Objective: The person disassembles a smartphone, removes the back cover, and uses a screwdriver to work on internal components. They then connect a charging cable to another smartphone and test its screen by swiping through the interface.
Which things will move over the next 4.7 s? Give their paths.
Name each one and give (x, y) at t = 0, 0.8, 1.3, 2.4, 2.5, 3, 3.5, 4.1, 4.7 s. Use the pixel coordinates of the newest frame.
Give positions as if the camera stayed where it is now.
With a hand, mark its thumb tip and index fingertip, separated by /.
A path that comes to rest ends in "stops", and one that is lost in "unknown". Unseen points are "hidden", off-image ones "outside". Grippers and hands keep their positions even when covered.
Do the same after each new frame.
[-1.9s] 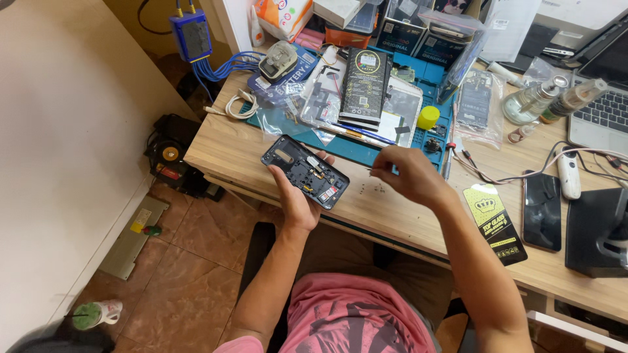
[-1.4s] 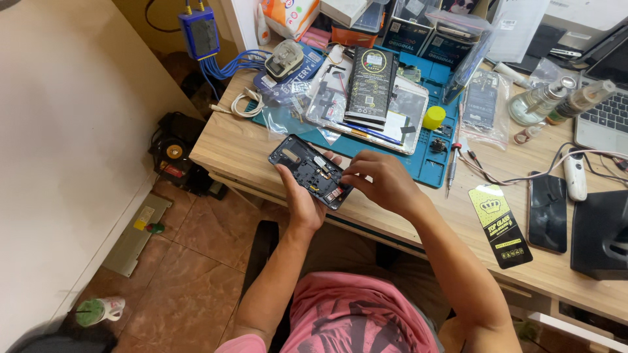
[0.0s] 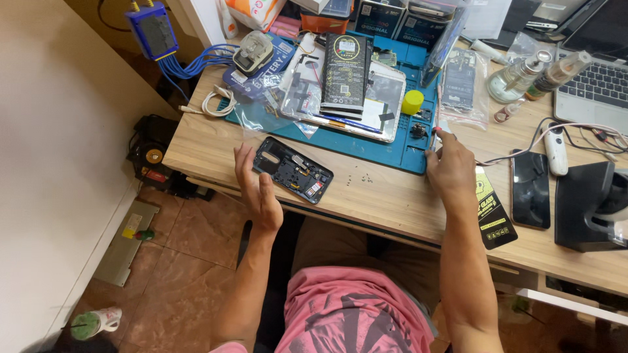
red-capped precision screwdriver: (435, 140) (405, 184) (397, 188) (400, 191) (398, 192) (398, 187) (389, 192) (353, 180) (387, 177)
left hand: (265, 180)/(254, 154) (376, 208)/(362, 166) (367, 227)/(348, 179) (388, 233)/(364, 180) (390, 231)/(368, 179) (381, 227)/(355, 176) (366, 212)/(346, 176) (333, 189)/(327, 176) (330, 184)/(326, 168)
right hand: (430, 157)/(439, 138) (405, 194)/(414, 191) (398, 200)/(397, 195) (403, 204)/(403, 197) (399, 203)/(399, 197) (399, 199)/(398, 191) (393, 202)/(392, 197) (358, 189)/(356, 185) (396, 189)/(396, 183)

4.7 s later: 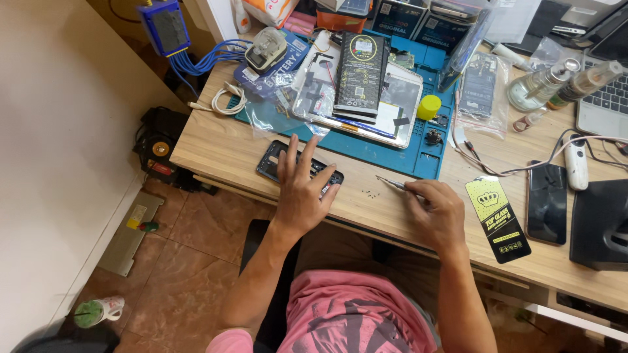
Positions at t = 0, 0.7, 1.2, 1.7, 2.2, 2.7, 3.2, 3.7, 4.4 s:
red-capped precision screwdriver: (400, 186) (389, 198) (379, 194) (395, 191) (385, 195) (370, 187) (378, 196) (365, 188) (377, 202)
left hand: (340, 190)/(337, 173) (349, 202)/(343, 181) (359, 201)/(355, 182) (336, 187)/(338, 178) (344, 198)/(339, 177) (337, 188)/(334, 183) (336, 192)/(332, 176) (343, 190)/(342, 183) (339, 193)/(331, 173)
right hand: (408, 197)/(408, 191) (397, 209)/(396, 204) (387, 206)/(385, 200) (404, 201)/(403, 195) (394, 207)/(392, 200) (378, 197)/(375, 193) (387, 208)/(386, 201) (372, 199)/(368, 194) (385, 212)/(383, 206)

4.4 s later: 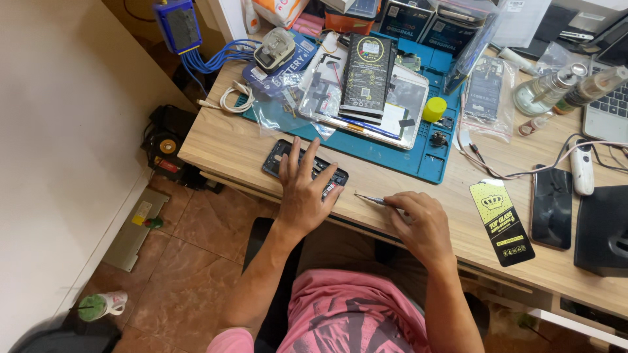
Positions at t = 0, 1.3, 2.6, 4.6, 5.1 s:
red-capped precision screwdriver: (381, 202) (396, 172) (386, 158) stops
left hand: (343, 192)/(336, 172) (328, 214)/(301, 152) (336, 202)/(302, 155) unknown
right hand: (389, 212)/(387, 206) (401, 181)/(399, 176) (563, 205)/(564, 197) unknown

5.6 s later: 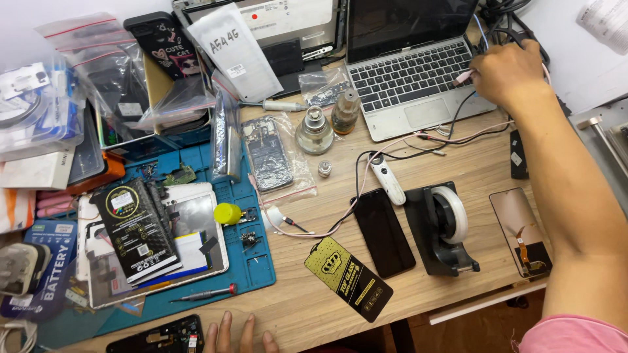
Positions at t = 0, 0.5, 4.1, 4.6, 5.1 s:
pink charging cable: (451, 140) (443, 143) (432, 110) stops
left hand: (267, 339)/(254, 324) (270, 341)/(258, 327) (266, 343)/(255, 328) outside/(259, 346) outside
right hand: (479, 76)/(475, 79) (473, 135)/(484, 139) unknown

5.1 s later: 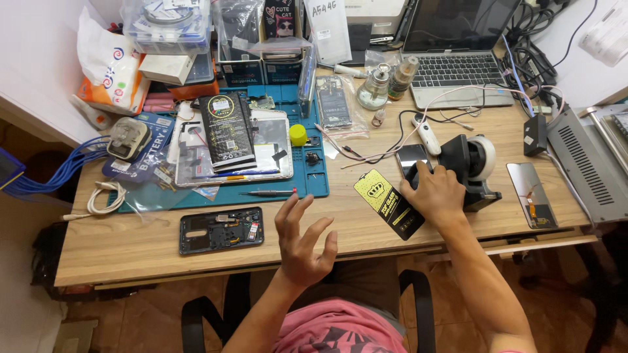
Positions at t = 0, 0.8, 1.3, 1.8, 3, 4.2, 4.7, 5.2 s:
black smartphone: (414, 164) (315, 148) (312, 154) (287, 146) (281, 147) (333, 163) stops
black charging cable: (355, 154) (355, 154) (350, 150) (353, 148) (333, 165) (346, 221) stops
left hand: (334, 237)/(332, 226) (323, 139)/(333, 129) (315, 142)/(322, 138) (260, 132)/(287, 131) (271, 138)/(281, 130) (309, 139)/(348, 145) (308, 141)/(347, 145) (312, 140)/(344, 143)
right hand: (403, 186)/(421, 174) (338, 155)/(336, 139) (348, 160)/(351, 156) (346, 151)/(343, 146) (329, 170)/(331, 167) (372, 144)/(351, 128) (335, 190)/(353, 121) (335, 188)/(352, 122)

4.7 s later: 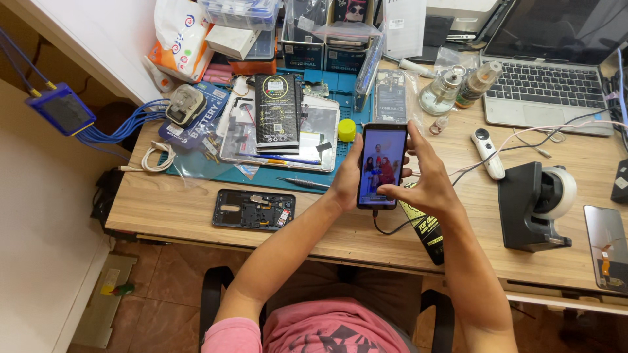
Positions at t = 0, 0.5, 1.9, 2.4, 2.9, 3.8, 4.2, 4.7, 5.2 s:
black smartphone: (382, 167) (381, 166) (391, 176) (385, 172) stops
left hand: (360, 139)/(401, 149) (364, 139)/(398, 147) (374, 146)/(413, 162) (372, 142)/(405, 153) (369, 144)/(400, 152) (369, 141)/(403, 154) (369, 141)/(401, 155) stops
right hand: (378, 196)/(415, 126) (378, 193)/(413, 126) (414, 160)/(423, 140) (401, 167)/(412, 132) (401, 168)/(413, 131) (404, 165)/(414, 133) (404, 166)/(414, 132) (399, 170)/(414, 132) (398, 171)/(414, 132)

